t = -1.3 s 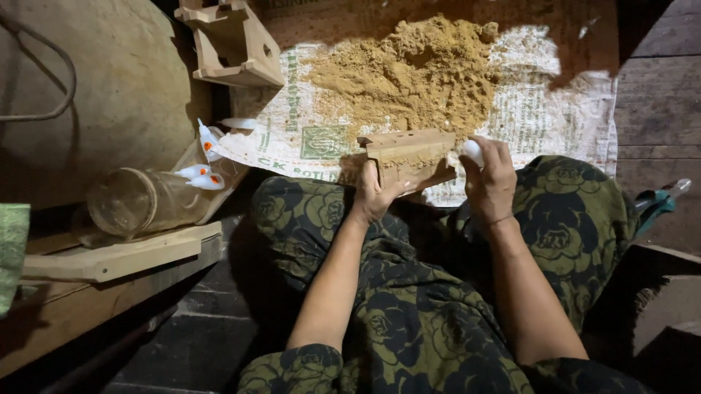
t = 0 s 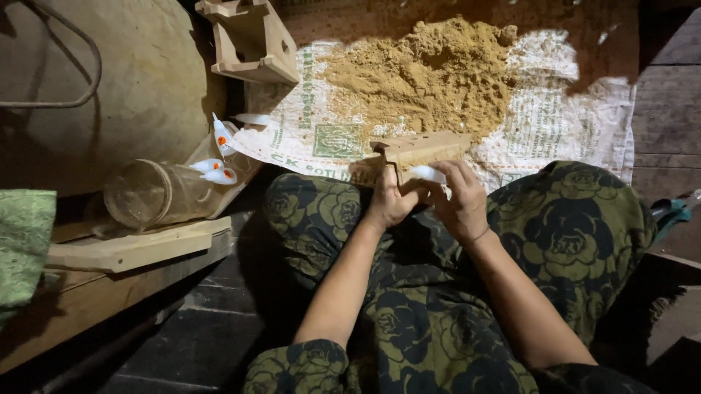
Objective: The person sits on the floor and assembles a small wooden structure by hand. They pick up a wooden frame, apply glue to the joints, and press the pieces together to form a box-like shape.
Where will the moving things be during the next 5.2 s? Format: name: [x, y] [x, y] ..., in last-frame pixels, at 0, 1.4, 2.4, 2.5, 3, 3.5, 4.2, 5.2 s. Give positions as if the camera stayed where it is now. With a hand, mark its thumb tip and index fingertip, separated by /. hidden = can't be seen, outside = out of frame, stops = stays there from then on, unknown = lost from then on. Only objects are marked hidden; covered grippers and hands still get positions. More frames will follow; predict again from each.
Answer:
small white glue bottle: [427, 174] [412, 175] [403, 170] stops
left hand: [428, 193]/[411, 164] [419, 183]/[405, 187] [421, 180]/[404, 180] [422, 180]/[404, 180] [426, 181]/[407, 183] [424, 179]/[405, 180] [422, 178]/[405, 181] [420, 176]/[402, 172]
right hand: [430, 179]/[429, 164] [415, 182]/[419, 170] [408, 174]/[408, 170] [406, 175]/[406, 171] [404, 176]/[406, 169] [406, 175]/[403, 169] [405, 175]/[403, 166] [410, 176]/[408, 170]

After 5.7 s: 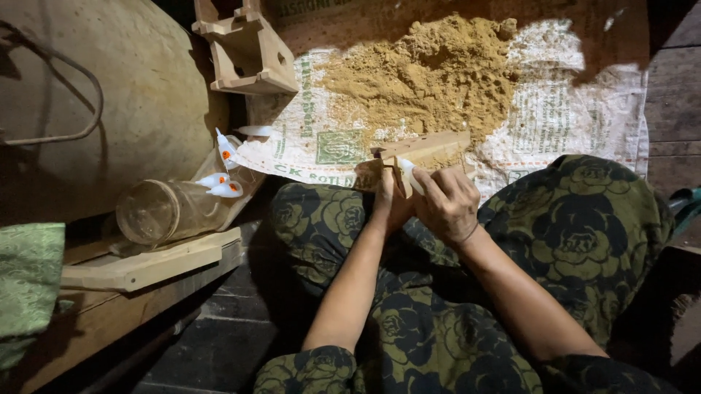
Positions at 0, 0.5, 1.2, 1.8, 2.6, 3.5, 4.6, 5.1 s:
small white glue bottle: [409, 173] [420, 170] [431, 168] [446, 165] [447, 163] [465, 160] [494, 151] [517, 133]
right hand: [413, 181]/[415, 175] [425, 178]/[426, 174] [436, 176]/[435, 170] [453, 170]/[455, 162] [451, 166]/[453, 162] [467, 162]/[469, 158] [490, 155]/[501, 147] [510, 138]/[518, 137]

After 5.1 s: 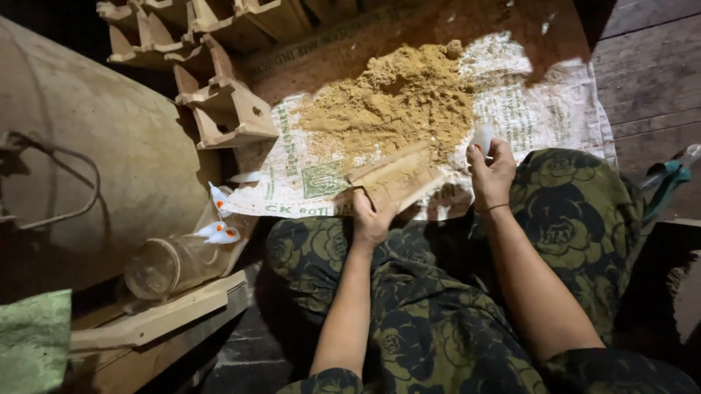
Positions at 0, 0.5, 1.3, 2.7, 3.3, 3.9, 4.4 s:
small wooden box frame: [396, 181] [337, 134] [345, 162] [398, 186] [386, 184] stops
small white glue bottle: [482, 140] [487, 137] [495, 134] [485, 135] stops
left hand: [398, 203]/[378, 186] [364, 165]/[351, 155] [357, 184]/[329, 170] [358, 198]/[358, 207] [372, 190]/[363, 195] [377, 190]/[364, 202] [373, 189]/[355, 205]
right hand: [474, 146]/[482, 144] [475, 140]/[484, 140] [489, 134]/[504, 130] [439, 152]/[440, 172] [427, 155]/[425, 161] [438, 143]/[437, 136] [433, 149]/[436, 145]

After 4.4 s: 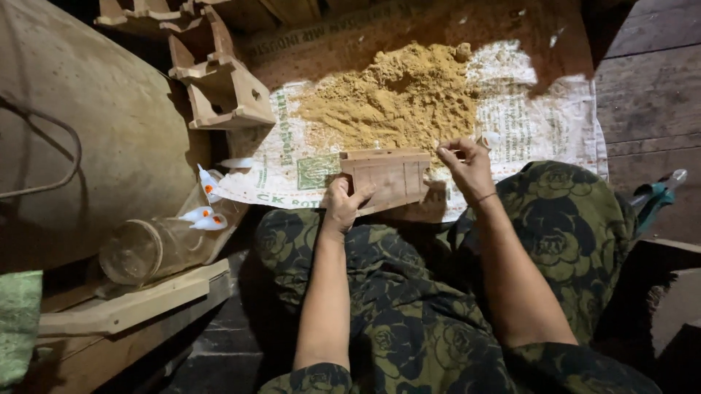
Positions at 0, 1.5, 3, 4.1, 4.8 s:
left hand: [372, 186]/[351, 200] [374, 192]/[368, 194] [371, 191]/[365, 193] [369, 190]/[365, 189] [375, 191]/[365, 184]
right hand: [435, 150]/[439, 146] [441, 193]/[441, 158] [439, 188]/[418, 166] [420, 178]/[400, 164] [434, 143]/[439, 141]

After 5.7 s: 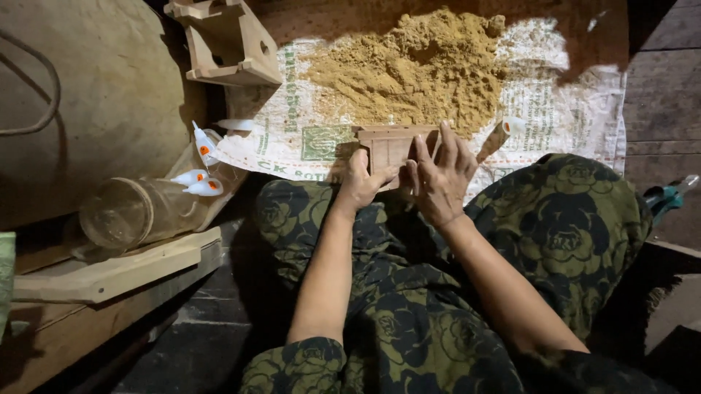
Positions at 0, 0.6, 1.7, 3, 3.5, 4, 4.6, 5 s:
right hand: [410, 158]/[416, 139] [413, 162]/[418, 148] [466, 135]/[469, 122] [390, 153]/[392, 140] [397, 160]/[404, 135] [391, 161]/[393, 140] [393, 165]/[395, 145] [382, 162]/[381, 140]

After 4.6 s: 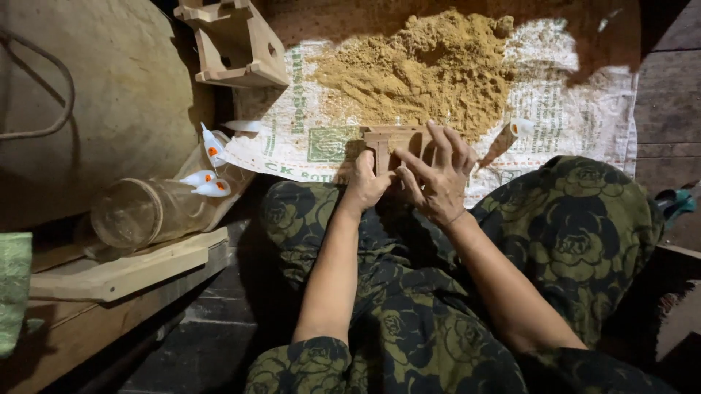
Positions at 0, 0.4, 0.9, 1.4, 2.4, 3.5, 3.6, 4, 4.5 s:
left hand: [392, 176]/[385, 164] [387, 171]/[383, 169] [395, 174]/[383, 155] [400, 179]/[387, 153] [389, 176]/[396, 153] [397, 168]/[388, 166] [398, 167]/[388, 167] [399, 166]/[395, 163] [397, 177]/[385, 164]
right hand: [398, 166]/[400, 146] [387, 163]/[386, 141] [464, 113]/[467, 103] [453, 112]/[458, 112] [378, 160]/[377, 141] [388, 164]/[382, 144] [387, 163]/[382, 143] [378, 166]/[371, 143] [410, 166]/[409, 144]

